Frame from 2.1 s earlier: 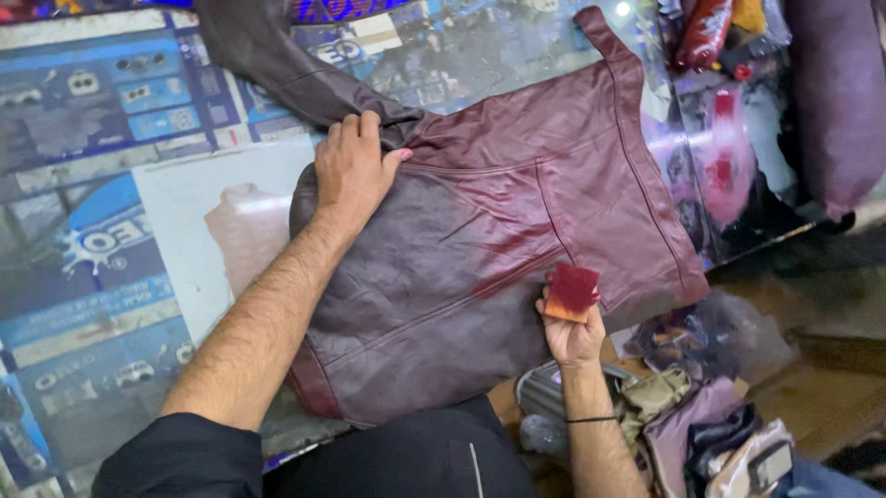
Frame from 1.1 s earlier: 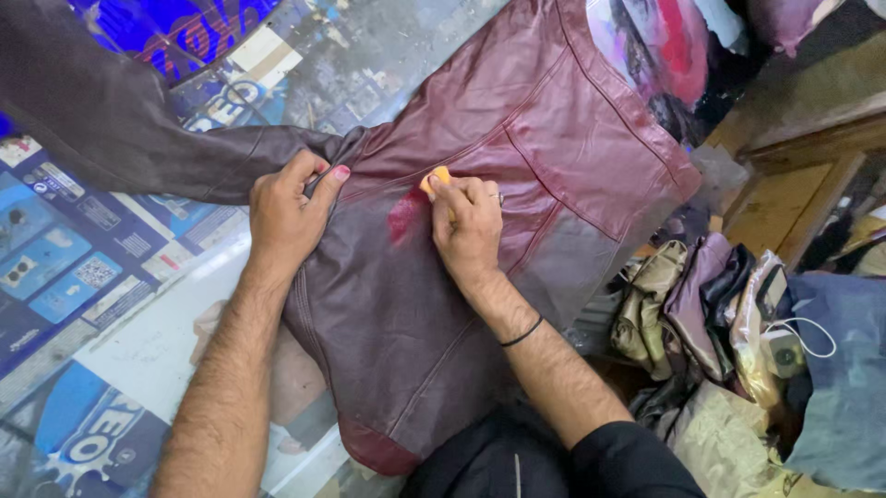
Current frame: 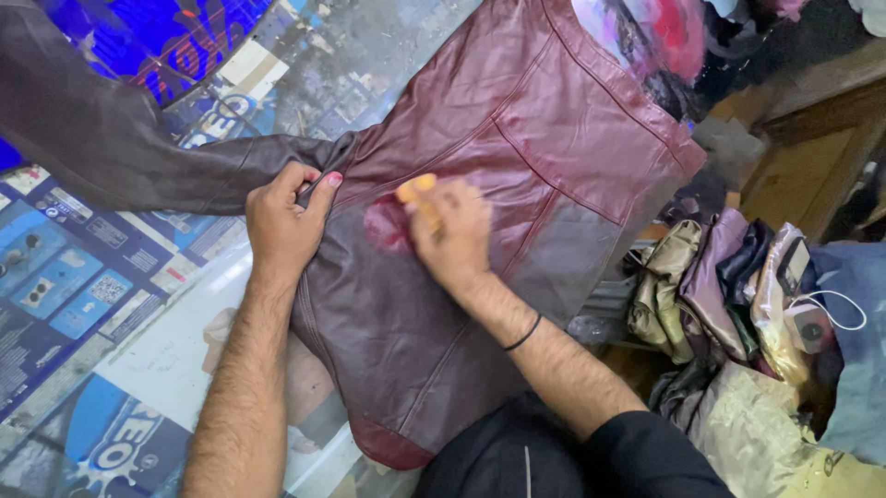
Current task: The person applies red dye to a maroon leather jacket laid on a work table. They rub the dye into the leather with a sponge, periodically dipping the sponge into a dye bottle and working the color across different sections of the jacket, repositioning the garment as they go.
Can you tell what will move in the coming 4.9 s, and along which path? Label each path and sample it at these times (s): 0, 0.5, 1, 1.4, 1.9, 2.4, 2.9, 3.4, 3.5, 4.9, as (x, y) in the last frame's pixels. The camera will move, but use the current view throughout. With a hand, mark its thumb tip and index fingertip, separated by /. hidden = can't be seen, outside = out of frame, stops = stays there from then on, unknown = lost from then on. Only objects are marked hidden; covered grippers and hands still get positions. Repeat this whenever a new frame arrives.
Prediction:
orange sponge with red dye: (418, 194) (422, 172) (436, 180) (355, 213) (366, 233) (441, 203) (362, 217) (342, 226) (354, 198) (346, 225)
left hand: (340, 169)/(318, 174) (342, 168)/(319, 173) (335, 176)/(321, 177) (331, 168)/(320, 175) (330, 170)/(319, 175) (331, 185)/(315, 189) (328, 180)/(313, 185) (325, 174)/(321, 178) (324, 174)/(320, 177) (319, 192)/(317, 206)
right hand: (423, 201)/(426, 184) (415, 181)/(408, 173) (426, 188)/(430, 172) (362, 213)/(360, 197) (377, 246)/(366, 234) (437, 223)/(421, 205) (371, 228)/(364, 212) (352, 238)/(332, 224) (360, 216)/(348, 199) (352, 248)/(340, 234)

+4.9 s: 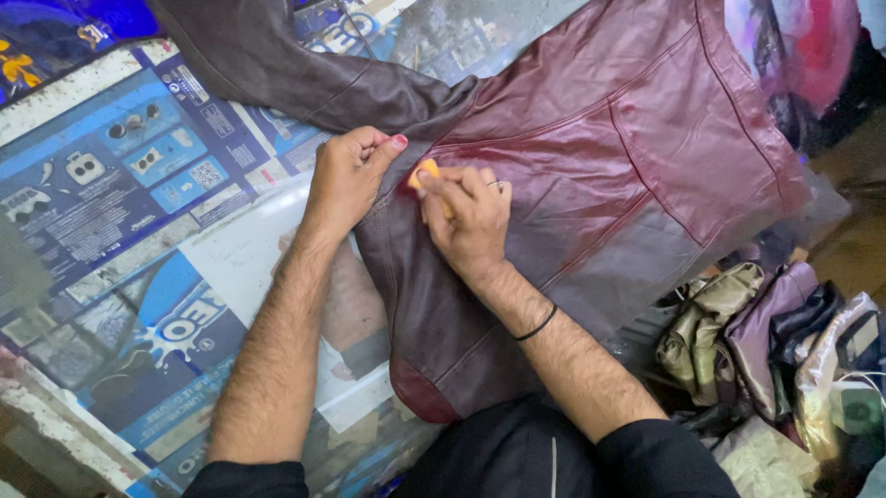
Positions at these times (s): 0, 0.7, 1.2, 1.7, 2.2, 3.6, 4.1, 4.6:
orange sponge with red dye: (422, 176) (396, 242) (460, 160) (499, 183) (491, 161) (656, 76) outside (789, 7)
maroon leather jacket: (540, 208) (537, 204) (532, 201) (525, 195) (525, 196) hidden hidden (498, 215)
left hand: (404, 137)/(396, 152) (400, 143)/(394, 154) (378, 148)/(373, 150) (369, 151)/(367, 150) (447, 273)/(367, 217) unknown
right hand: (421, 201)/(415, 184) (413, 257)/(399, 242) (448, 179)/(443, 157) (492, 204)/(488, 183) (487, 180)/(483, 156) (647, 99)/(650, 79) outside (779, 18)/outside

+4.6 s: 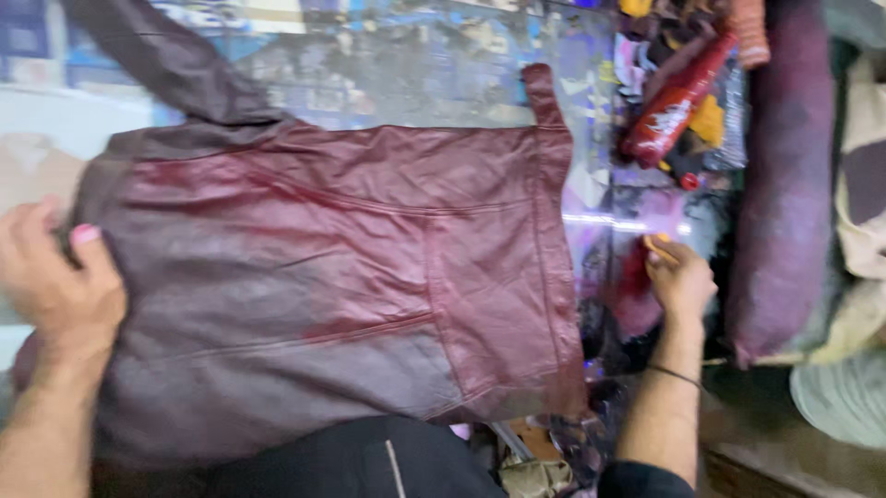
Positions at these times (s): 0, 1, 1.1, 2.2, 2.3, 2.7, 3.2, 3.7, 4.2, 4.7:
orange sponge with red dye: (656, 248) (406, 324) (385, 302) (397, 267) (426, 269) (323, 279) (285, 254) (292, 265) (382, 239) (377, 248)
maroon leather jacket: (336, 277) (356, 275) (359, 273) (360, 267) (360, 263) (362, 260) (363, 261) (366, 256) stops
left hand: (89, 233)/(62, 213) (255, 338)/(245, 267) (257, 334)/(249, 268) (251, 333)/(240, 257) (250, 330)/(241, 260) (263, 341)/(257, 267) (267, 339)/(239, 253) (270, 339)/(238, 253) (270, 341)/(252, 265) (272, 337)/(256, 265)
right hand: (647, 252)/(657, 236) (427, 332)/(436, 303) (391, 331)/(389, 311) (402, 290)/(383, 268) (420, 290)/(408, 269) (342, 297)/(317, 276) (303, 272)/(279, 254) (321, 284)/(291, 254) (379, 260)/(362, 238) (381, 269)/(365, 249)

